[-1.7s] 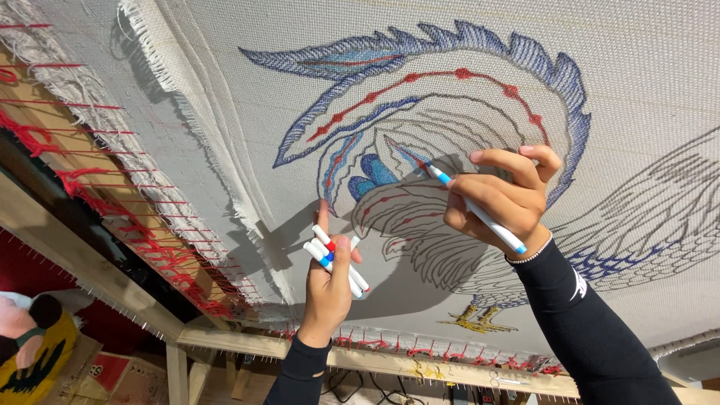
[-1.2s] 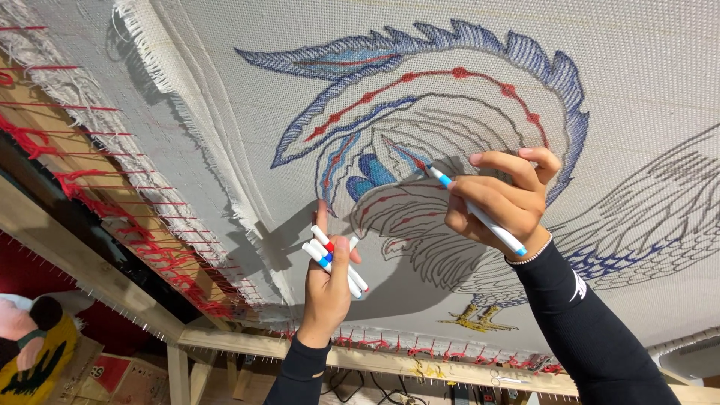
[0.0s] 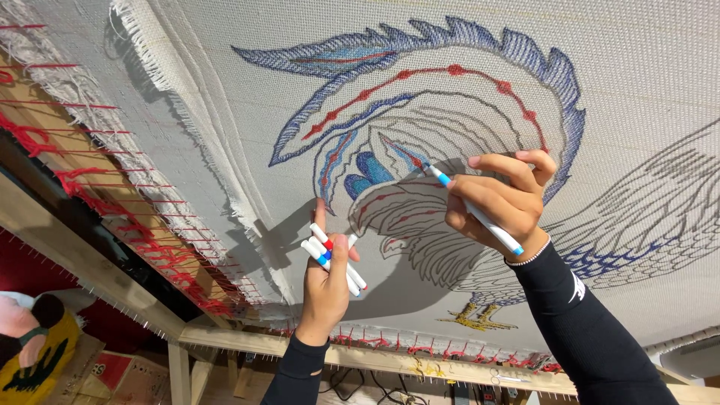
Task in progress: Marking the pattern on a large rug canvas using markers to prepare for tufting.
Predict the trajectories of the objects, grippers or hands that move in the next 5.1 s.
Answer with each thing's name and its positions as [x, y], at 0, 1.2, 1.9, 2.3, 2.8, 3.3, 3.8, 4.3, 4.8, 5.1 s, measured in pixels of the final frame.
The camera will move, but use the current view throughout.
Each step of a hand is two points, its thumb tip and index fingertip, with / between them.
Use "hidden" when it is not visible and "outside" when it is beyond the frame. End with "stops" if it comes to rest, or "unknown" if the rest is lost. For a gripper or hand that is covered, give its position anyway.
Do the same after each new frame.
light blue marker with white barrel: [475, 209] [479, 214] [479, 216] [478, 215] [476, 217] [480, 216] [481, 212] [613, 251] [604, 266] [551, 262]
bunch of white markers: [332, 259] [331, 258] [333, 258] [332, 259] [332, 259] [332, 258] [343, 277] [330, 270] [324, 271] [318, 268]
left hand: [341, 241]/[320, 205] [341, 240]/[336, 211] [342, 240]/[328, 208] [341, 240]/[325, 206] [342, 239]/[319, 204] [341, 240]/[328, 207] [339, 241]/[324, 207] [331, 247]/[336, 222] [323, 251]/[349, 251] [320, 245]/[344, 233]
right hand: [441, 200]/[456, 186] [448, 201]/[460, 194] [457, 196]/[461, 196] [447, 201]/[458, 194] [445, 203]/[457, 197] [445, 206]/[461, 197] [449, 205]/[461, 191] [596, 226]/[602, 216] [592, 246]/[594, 228] [536, 238]/[543, 226]

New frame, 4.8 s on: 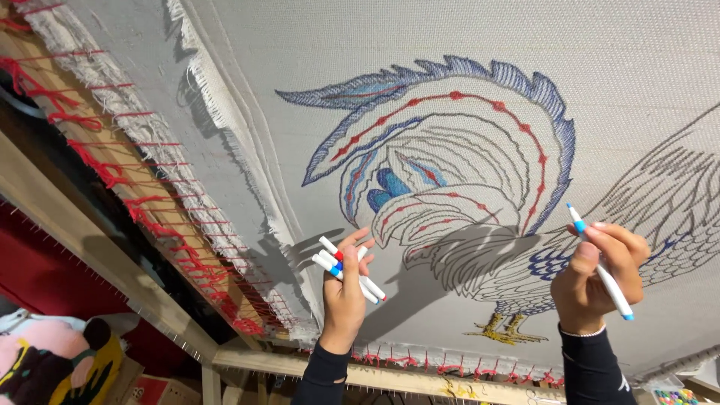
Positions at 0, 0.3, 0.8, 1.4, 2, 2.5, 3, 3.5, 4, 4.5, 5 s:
light blue marker with white barrel: [600, 261] [552, 258] [547, 255] [540, 263] [510, 242] [473, 241] [472, 243] [471, 242] [471, 241] [468, 239] [464, 240]
bunch of white markers: [348, 269] [342, 266] [349, 267] [354, 262] [355, 254] [354, 259] [360, 254] stops
left hand: [347, 250]/[370, 252] [344, 245]/[365, 236] [347, 249]/[369, 255] [357, 243]/[369, 230] [359, 238]/[366, 222] [361, 242]/[338, 214] [368, 239]/[340, 210] [367, 236]/[376, 239] [368, 235]/[367, 221] [367, 234]/[346, 208] [366, 234]/[343, 208]
right hand: [587, 243]/[590, 228] [537, 237]/[544, 227] [530, 236]/[539, 226] [523, 244]/[531, 235] [496, 223]/[503, 216] [460, 224]/[465, 217] [459, 226]/[465, 218] [459, 224]/[464, 217] [459, 225]/[463, 216] [453, 221]/[458, 214] [450, 223]/[456, 215]

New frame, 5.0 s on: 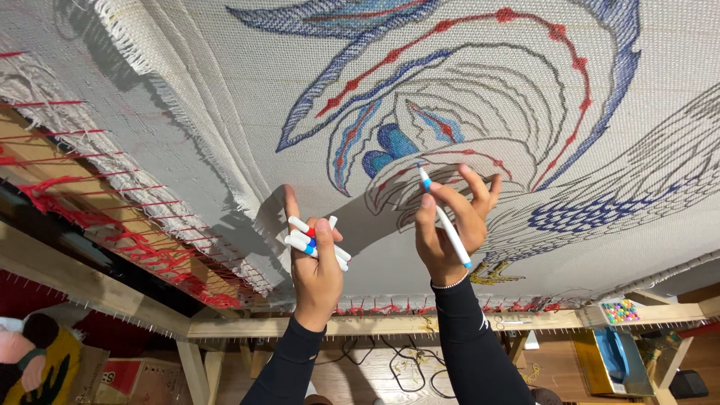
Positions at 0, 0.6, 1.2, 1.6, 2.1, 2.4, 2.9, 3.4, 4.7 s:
light blue marker with white barrel: [444, 217] [439, 217] [432, 217] [432, 218] [429, 217] [427, 217] [423, 217] [422, 217] [414, 221]
left hand: [323, 223]/[290, 191] [323, 223]/[295, 191] [323, 222]/[291, 190] [322, 223]/[318, 199] [320, 221]/[290, 189] stops
right hand: [426, 198]/[432, 187] [419, 197]/[424, 189] [412, 198]/[418, 189] [413, 199]/[419, 189] [408, 200]/[411, 192] [406, 201]/[409, 193] [401, 202]/[404, 193] [400, 203]/[404, 194] [390, 207]/[394, 202]

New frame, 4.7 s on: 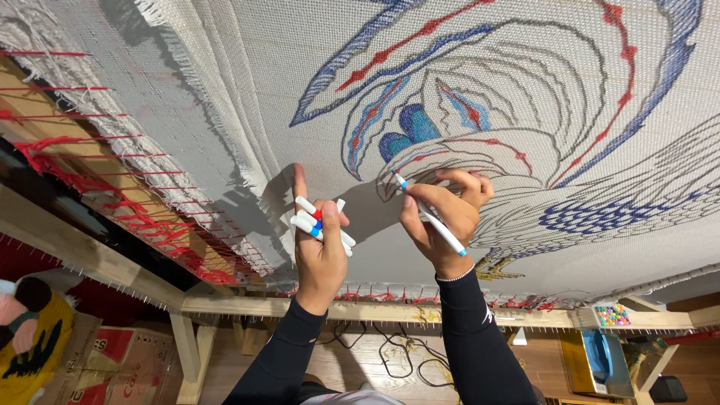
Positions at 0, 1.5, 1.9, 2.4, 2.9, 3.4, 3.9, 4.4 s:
right hand: [406, 197]/[411, 192] [404, 202]/[406, 198] [399, 203]/[403, 197] [398, 204]/[401, 199] [395, 204]/[398, 200] [394, 206]/[397, 203] stops

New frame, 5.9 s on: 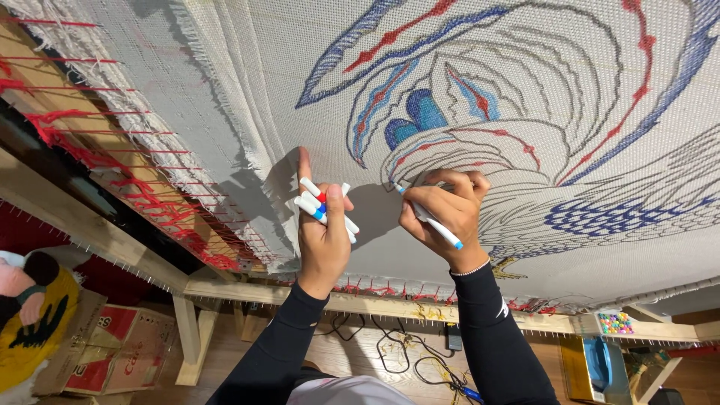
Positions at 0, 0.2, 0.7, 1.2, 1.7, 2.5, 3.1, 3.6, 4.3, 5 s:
right hand: [404, 201]/[409, 198] [403, 201]/[408, 198] [406, 197]/[410, 193] [407, 198]/[411, 193] [407, 196]/[411, 191] [411, 193]/[415, 187] [408, 193]/[412, 187] [411, 192]/[417, 186] stops

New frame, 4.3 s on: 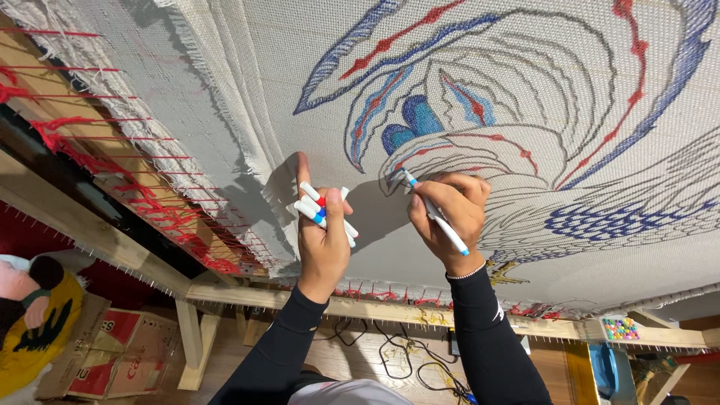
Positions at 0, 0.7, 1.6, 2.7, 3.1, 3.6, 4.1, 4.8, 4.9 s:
light blue marker with white barrel: [435, 213] [436, 212] [440, 212] [444, 210] stops
left hand: [333, 194]/[305, 159] [333, 196]/[302, 159] [335, 196]/[302, 159] [335, 198]/[311, 166] [336, 198]/[317, 167] [336, 197]/[308, 164] stops
right hand: [413, 195]/[418, 186] [415, 195]/[419, 188] [418, 194]/[422, 189] [423, 193]/[427, 187] stops

